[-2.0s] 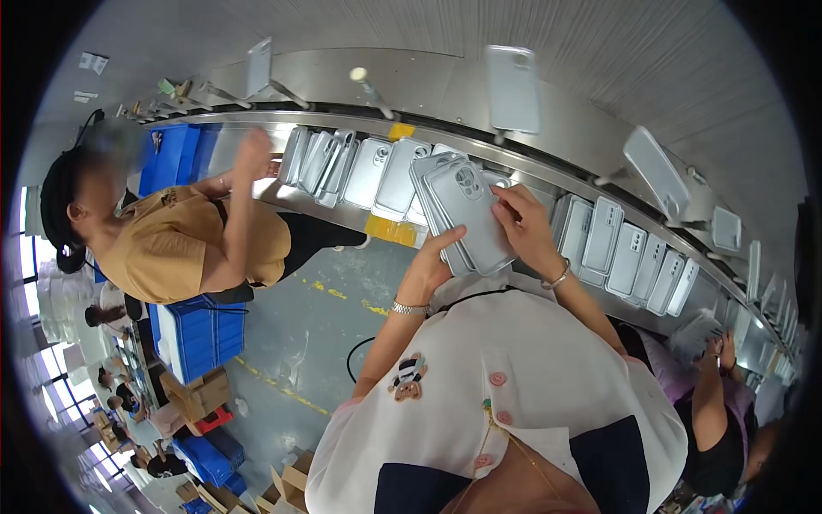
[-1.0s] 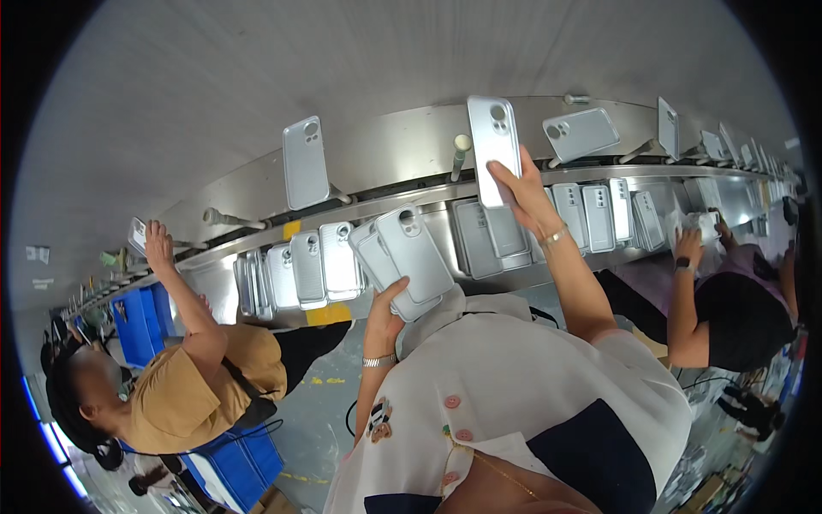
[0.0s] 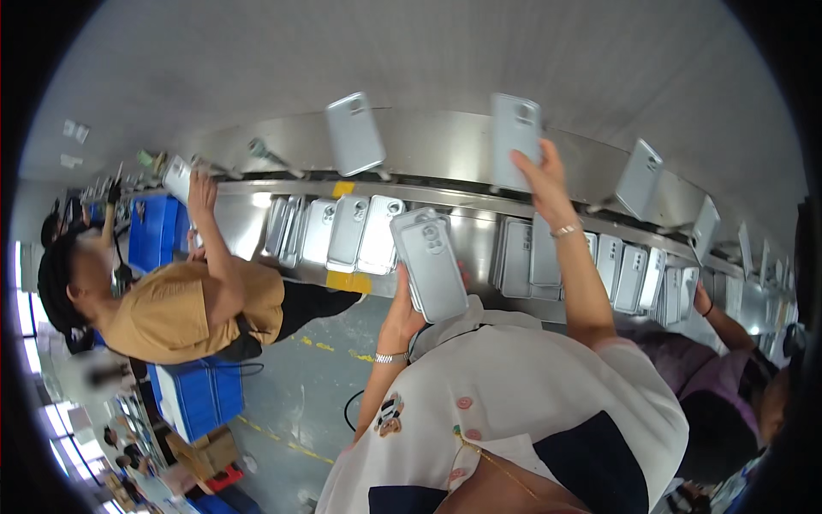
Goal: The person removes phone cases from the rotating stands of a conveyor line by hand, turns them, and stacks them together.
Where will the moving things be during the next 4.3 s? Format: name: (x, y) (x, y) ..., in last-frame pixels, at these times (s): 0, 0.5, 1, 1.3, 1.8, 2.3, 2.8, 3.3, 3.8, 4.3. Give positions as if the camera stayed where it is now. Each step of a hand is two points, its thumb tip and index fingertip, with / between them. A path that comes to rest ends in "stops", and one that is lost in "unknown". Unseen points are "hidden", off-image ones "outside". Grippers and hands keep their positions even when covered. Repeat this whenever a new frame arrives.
first bunch of silver phone cases: (429, 263) (380, 252) (397, 272) (403, 254) (364, 269) (428, 265) (444, 251) (378, 256) (346, 258) (366, 245)
silver phone case: (515, 141) (620, 196) (620, 196) hidden hidden hidden hidden hidden hidden hidden
silver phone case: (433, 267) (414, 224) (505, 154) (645, 213) (645, 213) (645, 213) (645, 213) hidden hidden hidden
silver phone case: hidden hidden hidden (410, 239) (405, 151) (540, 174) (540, 174) (540, 174) hidden hidden
silver phone case: hidden hidden hidden hidden hidden (429, 259) (384, 143) (512, 157) stops
silver phone case: hidden hidden hidden hidden hidden hidden hidden (387, 251) (326, 141) (472, 159)
left hand: (392, 261)/(443, 253) (377, 258)/(398, 250) (380, 280)/(411, 261) (394, 273)/(407, 263) (349, 269)/(385, 260) (404, 267)/(431, 256) (438, 275)/(438, 265) (399, 279)/(390, 259) (344, 272)/(353, 262) (359, 266)/(373, 253)
right hand: (517, 154)/(526, 142) (426, 222)/(429, 203) (502, 174)/(500, 169) (423, 266)/(425, 249) (405, 158)/(416, 140) (443, 266)/(443, 250) (398, 158)/(405, 144) (404, 256)/(409, 239) (343, 152)/(353, 136) (366, 251)/(369, 228)

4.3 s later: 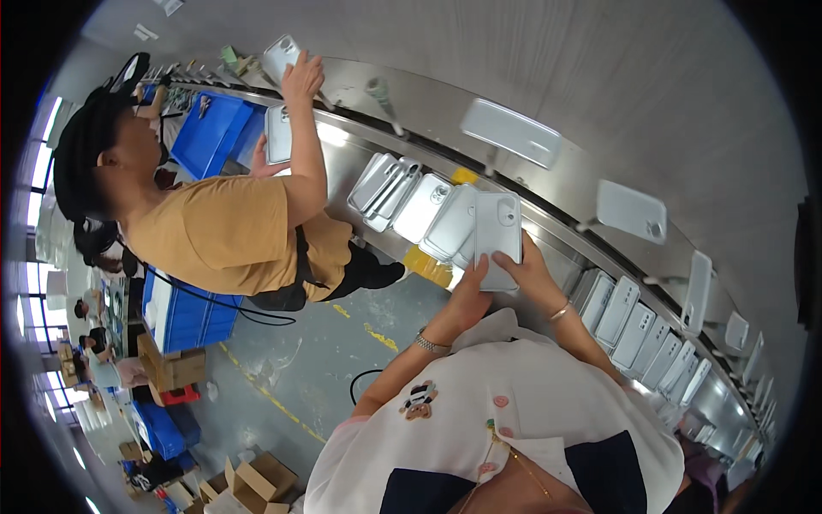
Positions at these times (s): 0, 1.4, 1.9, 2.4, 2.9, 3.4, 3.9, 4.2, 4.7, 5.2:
silver phone case: hidden (486, 230) (585, 214) (658, 222) (658, 222) (658, 222) hidden hidden hidden hidden
silver phone case: hidden hidden (497, 231) (497, 231) (532, 247) (681, 222) (710, 284) (710, 284) hidden hidden
second bunch of silver phone cases: hidden hidden hidden hidden (481, 233) (481, 233) (481, 233) (481, 233) (491, 234) (531, 250)
silver phone case: hidden hidden hidden hidden hidden hidden hidden (490, 229) (569, 272) (589, 259)
left hand: (484, 259)/(493, 250) (382, 405)/(392, 398) (417, 385)/(428, 378) (424, 412)/(429, 404) (401, 415)/(407, 408) (476, 384)/(478, 378) (445, 419)/(446, 412) (430, 301)/(430, 300) (489, 256)/(471, 251) (526, 284)/(528, 270)
right hand: (502, 248)/(507, 226) (502, 239)/(509, 238) (583, 223)/(585, 215) (589, 252)/(587, 249) (536, 257)/(535, 258) (639, 211)/(643, 202) (534, 261)/(538, 263) (499, 242)/(506, 243) (576, 279)/(574, 279) (601, 269)/(601, 264)

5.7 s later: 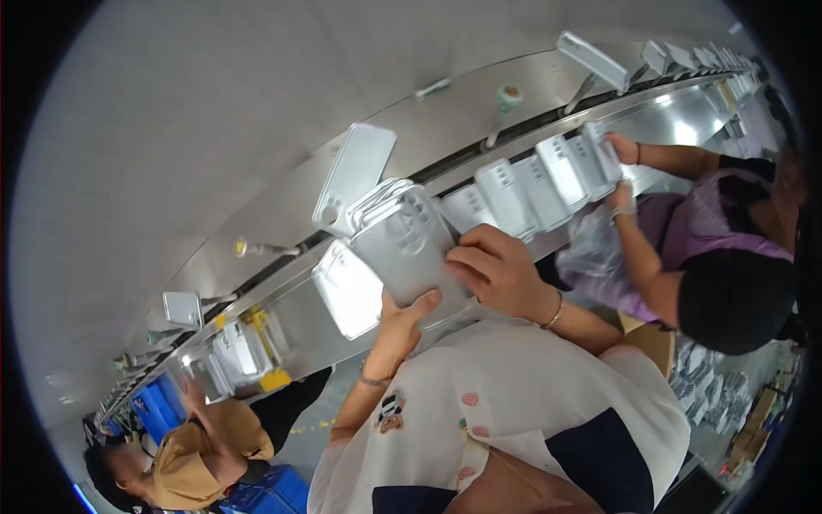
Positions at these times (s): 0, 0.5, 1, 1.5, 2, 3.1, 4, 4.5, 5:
second bunch of silver phone cases: (405, 244) (585, 147) (640, 145) (640, 140) (661, 123) (655, 140) (462, 302) (386, 342) (364, 354)
silver phone case: (408, 257) (607, 155) (689, 104) (683, 58) (683, 58) hidden hidden hidden hidden
silver phone case: hidden hidden hidden hidden (702, 97) (668, 54) (605, 114) (605, 114) hidden
silver phone case: hidden hidden hidden hidden hidden hidden (503, 283) (352, 173) (513, 129)
left hand: (431, 298)/(420, 265) (575, 184)/(573, 175) (632, 139)/(636, 155) (636, 145)/(634, 148) (655, 135)/(644, 132) (650, 140)/(650, 141) (453, 321)/(468, 283) (390, 361)/(403, 323) (364, 365)/(379, 335)
right hand: (458, 270)/(460, 253) (640, 156)/(638, 145) (691, 105)/(685, 102) (676, 69)/(671, 77) (674, 116)/(671, 113) (649, 62)/(641, 56) (493, 259)/(470, 245) (370, 171)/(377, 165) (313, 282)/(303, 262)

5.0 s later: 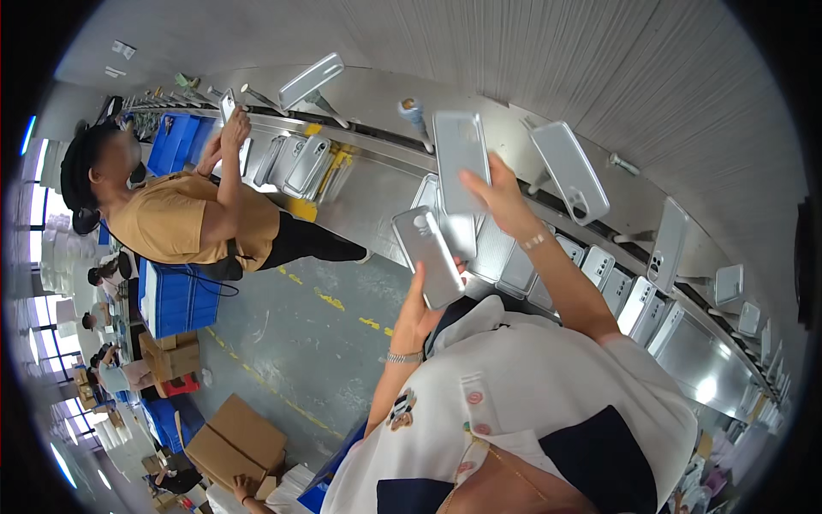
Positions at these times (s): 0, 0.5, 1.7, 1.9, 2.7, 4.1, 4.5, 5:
second bunch of silver phone cases: (428, 257) (436, 273) hidden hidden hidden hidden hidden hidden
silver phone case: (461, 161) (541, 163) (686, 241) (686, 241) hidden hidden hidden hidden
silver phone case: hidden hidden (475, 221) (503, 222) (388, 100) hidden hidden hidden
third bunch of silver phone cases: (455, 213) (455, 213) (445, 208) (444, 207) (352, 223) (432, 208) (477, 231) (450, 220)
silver phone case: hidden hidden hidden hidden hidden (441, 174) (593, 164) (657, 228)
left hand: (420, 263)/(447, 256) (439, 281)/(453, 271) (448, 221)/(428, 205) (447, 222)/(431, 216) (355, 231)/(362, 223) (442, 203)/(459, 210) (473, 226)/(480, 223) (438, 208)/(459, 208)
right hand: (464, 176)/(465, 156) (523, 190)/(519, 185) (482, 226)/(487, 210) (505, 230)/(511, 214) (392, 110)/(405, 100) (485, 197)/(489, 193) (580, 177)/(589, 171) (470, 230)/(477, 214)

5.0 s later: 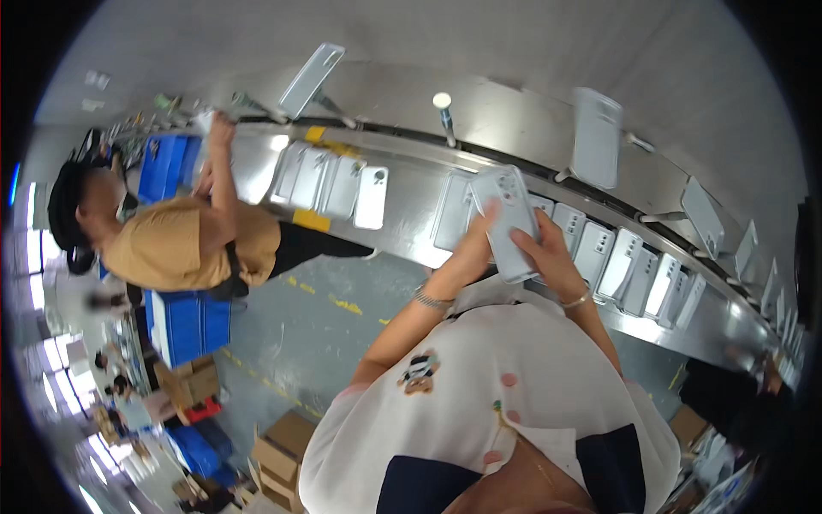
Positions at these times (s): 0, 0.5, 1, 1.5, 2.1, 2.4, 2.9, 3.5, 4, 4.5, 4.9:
third bunch of silver phone cases: (507, 221) (569, 131) (655, 194) hidden hidden hidden hidden hidden hidden hidden hidden
silver phone case: (371, 197) (369, 198) (396, 195) (383, 180) (709, 212) (732, 215) (717, 232) hidden hidden hidden hidden
fourth bunch of silver phone cases: hidden (327, 195) (327, 195) (346, 183) (424, 181) (523, 218) (493, 222) (409, 216) (310, 91) (441, 102) (441, 102)
silver phone case: hidden hidden hidden hidden hidden hidden (559, 170) (341, 115) (341, 115) hidden hidden
silver phone case: hidden hidden hidden hidden hidden hidden (351, 196) (351, 196) (348, 196) (334, 187) (331, 177)
left hand: (480, 205)/(498, 202) (372, 224)/(356, 228) (390, 207)/(381, 210) (375, 210)/(337, 204) (408, 203)/(407, 190) (458, 218)/(478, 216) (476, 216)/(495, 217) (393, 211)/(428, 207) (357, 215)/(343, 198) (325, 210)/(328, 205) (320, 196)/(328, 199)
right hand: (519, 228)/(522, 208) (567, 147)/(567, 142) (419, 206)/(425, 196) (407, 203)/(411, 180) (678, 217)/(685, 210) (705, 219)/(701, 217) (529, 176)/(531, 155) (434, 225)/(433, 209) (330, 101)/(343, 89) (340, 198)/(346, 180) (333, 189)/(338, 175)

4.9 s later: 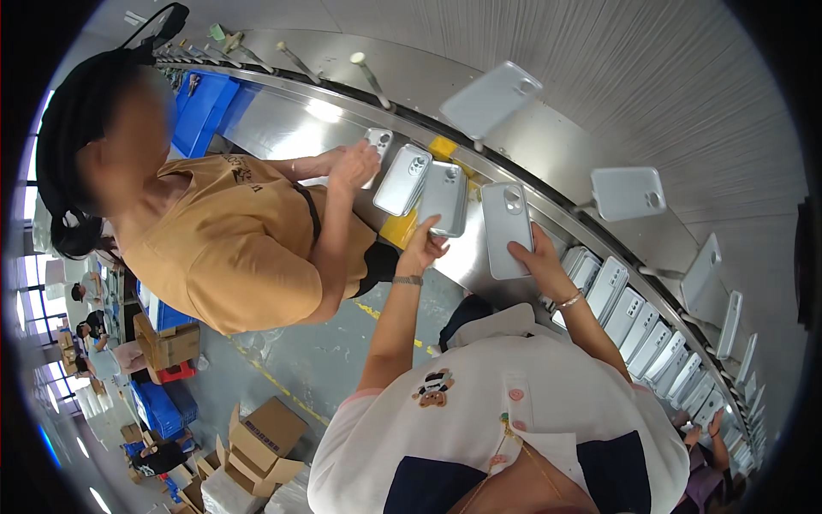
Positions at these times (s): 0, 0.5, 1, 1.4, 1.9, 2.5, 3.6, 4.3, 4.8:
silver phone case: (507, 230) (490, 115) hidden hidden hidden hidden hidden hidden hidden
fifth bunch of silver phone cases: (442, 199) (460, 231) (476, 181) (514, 221) (576, 273) (586, 299) (579, 299) (536, 274) (548, 256)
silver phone case: hidden hidden hidden hidden (609, 284) (660, 218) hidden hidden hidden
silver phone case: hidden hidden hidden hidden hidden hidden (676, 232) (731, 314) hidden
silver phone case: hidden hidden hidden hidden hidden hidden hidden (582, 177) (719, 271)
left hand: (435, 219)/(439, 224) (453, 262)/(463, 247) (493, 212)/(495, 209) (562, 236)/(559, 234) (565, 279)/(571, 269) (559, 314)/(587, 293) (562, 312)/(570, 295) (509, 281)/(542, 272) (531, 289)/(531, 270)
right hand: (509, 247)/(509, 227) (496, 130)/(500, 116) (505, 166)/(516, 149) (538, 236)/(536, 213) (616, 288)/(614, 276) (661, 232)/(656, 220) (657, 238)/(653, 229) (607, 208)/(606, 189) (542, 273)/(565, 241)

